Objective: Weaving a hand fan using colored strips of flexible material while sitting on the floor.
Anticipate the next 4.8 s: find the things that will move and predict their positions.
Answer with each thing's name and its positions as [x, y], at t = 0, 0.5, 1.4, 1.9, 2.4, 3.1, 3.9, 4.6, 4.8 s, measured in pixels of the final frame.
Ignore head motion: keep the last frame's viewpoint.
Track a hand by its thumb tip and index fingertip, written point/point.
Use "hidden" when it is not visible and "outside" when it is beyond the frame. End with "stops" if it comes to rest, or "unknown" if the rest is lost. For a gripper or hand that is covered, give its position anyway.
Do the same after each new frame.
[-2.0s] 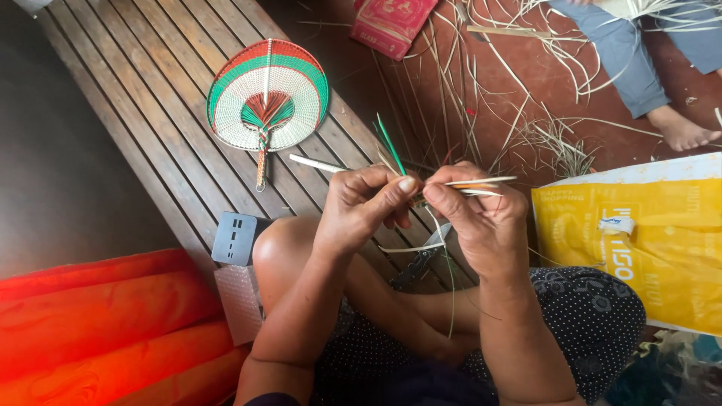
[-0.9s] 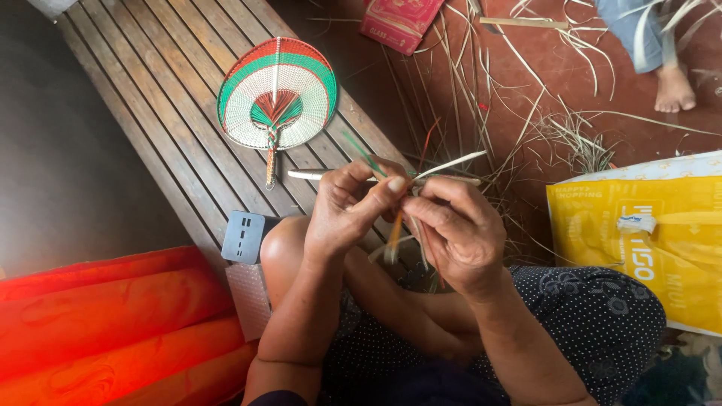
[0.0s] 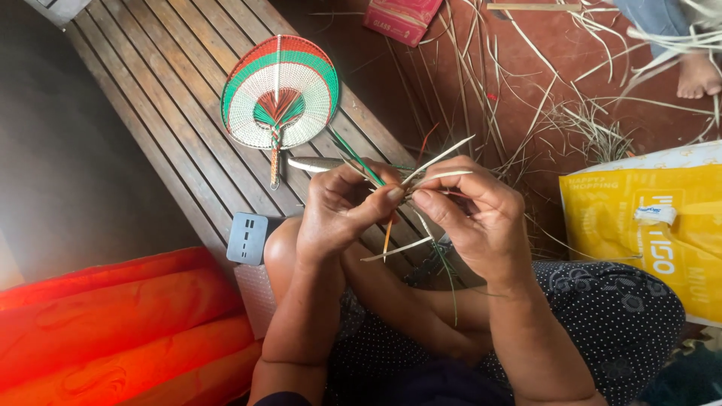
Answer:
bundle of colored weaving strips: [405, 193] [405, 197] [396, 202] [391, 201] stops
left hand: [399, 194]/[395, 191] [399, 195]/[396, 190] [386, 200]/[392, 198] [381, 196]/[389, 196] [379, 197]/[385, 198] [382, 192]/[388, 191] [381, 206]/[387, 198] [380, 202]/[385, 194] [388, 205]/[390, 193]
right hand: [413, 194]/[416, 191] [423, 207]/[424, 206] [409, 247]/[412, 235] [419, 229]/[408, 215] [409, 229]/[405, 206] [380, 243]/[355, 231] [437, 246]/[433, 224] [430, 241]/[426, 234] [400, 215]/[404, 200]

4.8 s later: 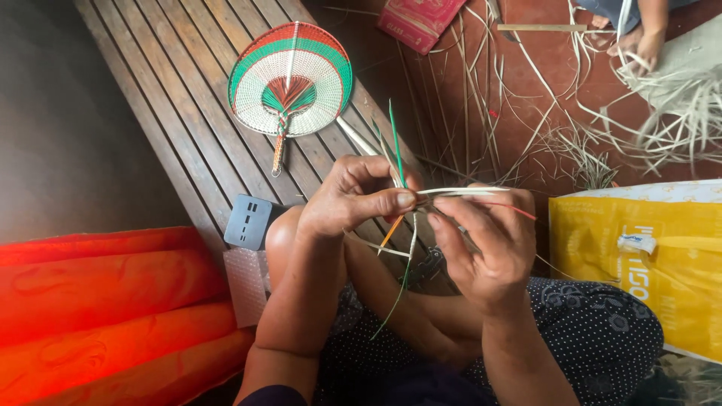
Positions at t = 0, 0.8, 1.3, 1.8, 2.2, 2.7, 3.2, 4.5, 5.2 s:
left hand: [413, 202]/[415, 191] [417, 202]/[419, 191] [418, 202]/[422, 192] [409, 194]/[418, 190] [410, 206]/[411, 194] [417, 206]/[416, 195] [418, 204]/[418, 194] [393, 201]/[397, 180] [414, 212]/[426, 192]
right hand: [428, 213]/[435, 199] [422, 217]/[430, 201] [454, 218]/[456, 214] [401, 237]/[404, 221] [398, 274]/[397, 248] [432, 217]/[431, 207] [443, 218]/[444, 209] [443, 239]/[435, 232] [431, 213]/[440, 185]

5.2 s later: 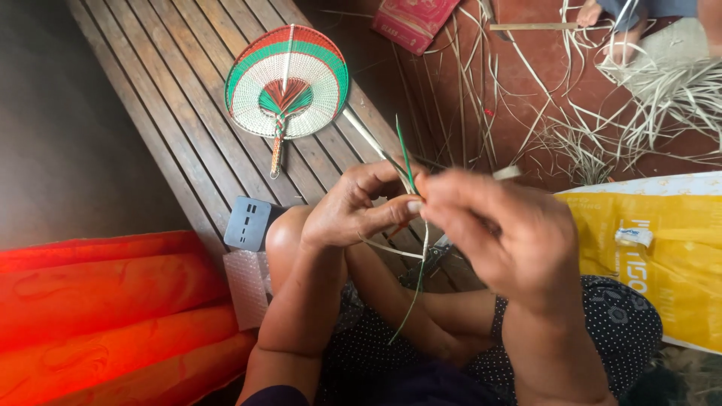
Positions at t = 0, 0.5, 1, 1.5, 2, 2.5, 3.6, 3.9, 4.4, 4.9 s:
bundle of colored weaving strips: [420, 203] [416, 200] [420, 205] [420, 205] [424, 207] [428, 207] [442, 209] [452, 213] stops
left hand: [412, 210]/[424, 189] [405, 190]/[418, 185] [409, 194]/[420, 191] [409, 190]/[422, 188] [414, 190]/[428, 190] [424, 192]/[429, 194] [435, 196]/[440, 197] [446, 196]/[450, 198] stops
right hand: [428, 209]/[437, 181] [522, 230]/[497, 230] [445, 204]/[438, 192] [409, 219]/[425, 192] [481, 207]/[474, 179] [442, 224]/[441, 217] [444, 215]/[448, 216] [471, 217]/[464, 219] [466, 216]/[463, 209] [454, 225]/[459, 204]

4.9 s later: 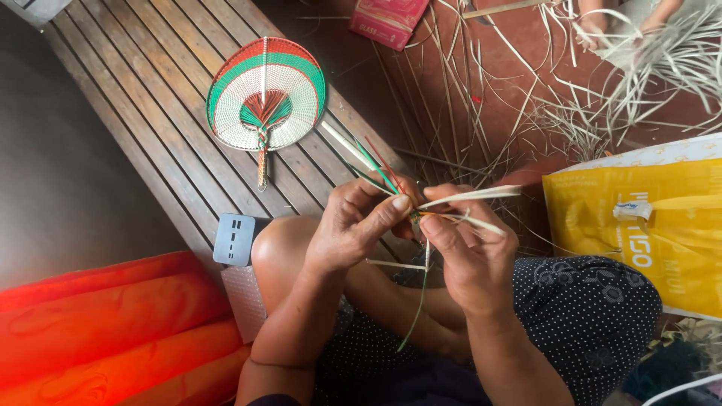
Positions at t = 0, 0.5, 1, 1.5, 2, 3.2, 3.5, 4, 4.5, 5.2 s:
bundle of colored weaving strips: [416, 213] [421, 210] [413, 214] [405, 212] [410, 210] [360, 180] [357, 181] [365, 181] [383, 191] [388, 202]
knife with dark handle: [411, 264] [411, 264] [411, 264] [411, 264] [411, 264] [428, 244] [435, 231] [460, 219] [471, 194] [464, 215]
left hand: [408, 199]/[413, 201] [398, 191]/[414, 194] [413, 214]/[407, 209] [407, 214]/[406, 213] [410, 204]/[402, 208] [349, 165]/[351, 171] [347, 165]/[349, 171] [362, 171]/[363, 177] [380, 181]/[379, 191] [385, 195]/[380, 202]
right hand: [424, 223]/[427, 201] [440, 210]/[439, 206] [425, 216]/[425, 212] [416, 215]/[417, 209] [425, 212]/[425, 207] [422, 236]/[446, 243] [435, 230]/[444, 244] [460, 205]/[461, 196] [455, 216]/[459, 168] [457, 208]/[452, 212]

